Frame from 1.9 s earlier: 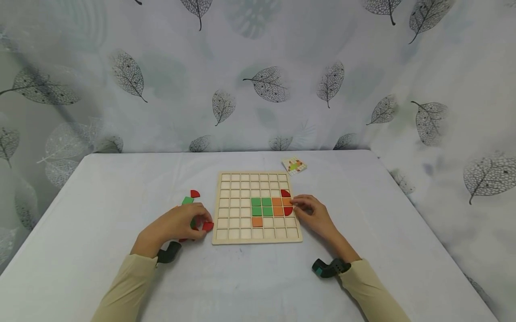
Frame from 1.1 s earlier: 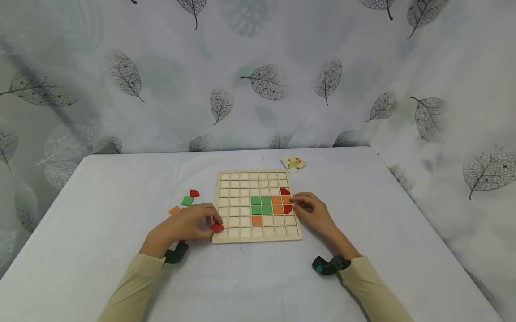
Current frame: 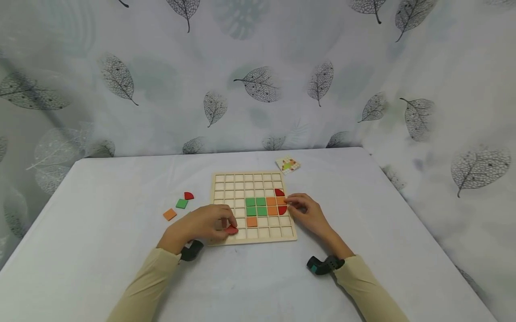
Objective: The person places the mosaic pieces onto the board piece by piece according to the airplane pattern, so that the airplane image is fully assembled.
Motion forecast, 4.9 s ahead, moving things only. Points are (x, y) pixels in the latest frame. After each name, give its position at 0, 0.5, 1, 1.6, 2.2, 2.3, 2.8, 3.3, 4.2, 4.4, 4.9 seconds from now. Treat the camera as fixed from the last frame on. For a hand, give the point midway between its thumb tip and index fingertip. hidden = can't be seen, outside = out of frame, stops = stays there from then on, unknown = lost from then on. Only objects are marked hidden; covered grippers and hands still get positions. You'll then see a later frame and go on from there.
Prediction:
red quarter-circle tile: (231, 231) (244, 233) (253, 235) stops
left hand: (234, 233) (244, 234) (251, 235) (254, 235) (242, 231) (240, 230) (226, 221) (207, 209) (191, 199) (191, 199) (197, 199)

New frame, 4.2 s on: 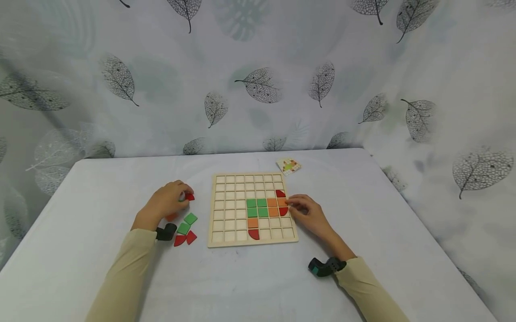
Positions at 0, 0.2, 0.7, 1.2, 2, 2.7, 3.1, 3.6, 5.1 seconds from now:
red quarter-circle tile: (189, 197) (190, 197) (196, 198) (204, 196) (222, 191) (237, 189) (243, 188) (248, 185) (251, 186)
left hand: (191, 200) (191, 200) (198, 200) (208, 200) (225, 196) (241, 192) (247, 191) (252, 187) (244, 188)

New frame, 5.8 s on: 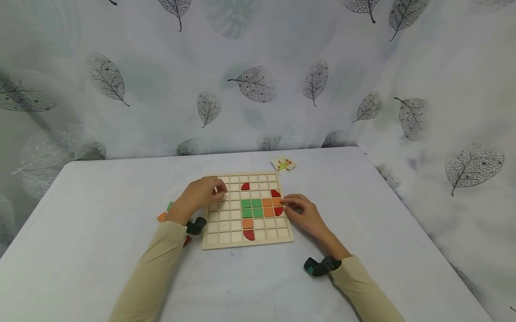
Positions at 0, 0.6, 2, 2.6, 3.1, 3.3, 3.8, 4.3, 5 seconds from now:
orange square tile: (162, 217) hidden (164, 218) (162, 218) (164, 215) (166, 213) (171, 209) (183, 207) (204, 203)
left hand: (226, 195) (210, 202) (170, 220) (165, 221) (168, 217) (170, 215) (175, 210) (185, 208) (207, 205)

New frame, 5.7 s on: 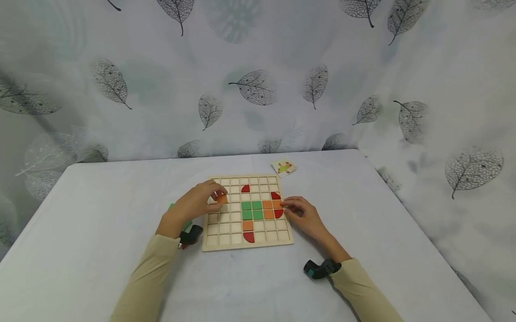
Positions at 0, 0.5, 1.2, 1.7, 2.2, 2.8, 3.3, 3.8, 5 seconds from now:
orange square tile: (222, 199) (231, 196) (243, 196) stops
left hand: (225, 201) (235, 198) (247, 198) (246, 199) (247, 200) (238, 200) (230, 202) (215, 208) (188, 220)

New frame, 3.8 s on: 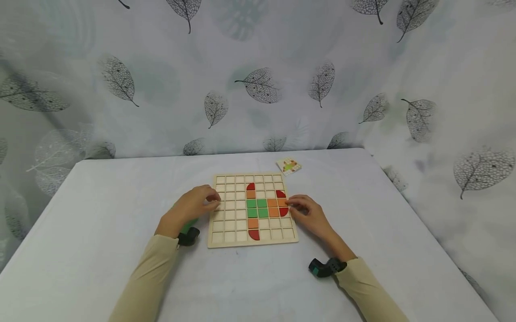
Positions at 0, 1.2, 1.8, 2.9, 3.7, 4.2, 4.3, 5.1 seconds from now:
green square tile: hidden (191, 219) (195, 217) (202, 210) (221, 206) (230, 206) (232, 205) (242, 204)
left hand: (221, 205) (194, 216) (198, 218) (206, 214) (225, 209) (234, 208) (236, 207) (243, 207)

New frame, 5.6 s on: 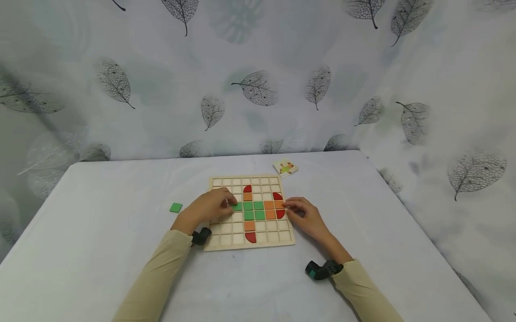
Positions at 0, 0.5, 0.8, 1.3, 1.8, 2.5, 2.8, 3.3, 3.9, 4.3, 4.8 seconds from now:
green square tile: (188, 232) (188, 232) (188, 232) (188, 232) (188, 232) (188, 231) (192, 228) (193, 225) (198, 222) (206, 219) (217, 219)
left hand: (236, 209) (226, 215) (218, 219) (206, 223) (196, 229) (191, 232) (194, 231) (195, 227) (200, 223) (207, 220) (219, 219)

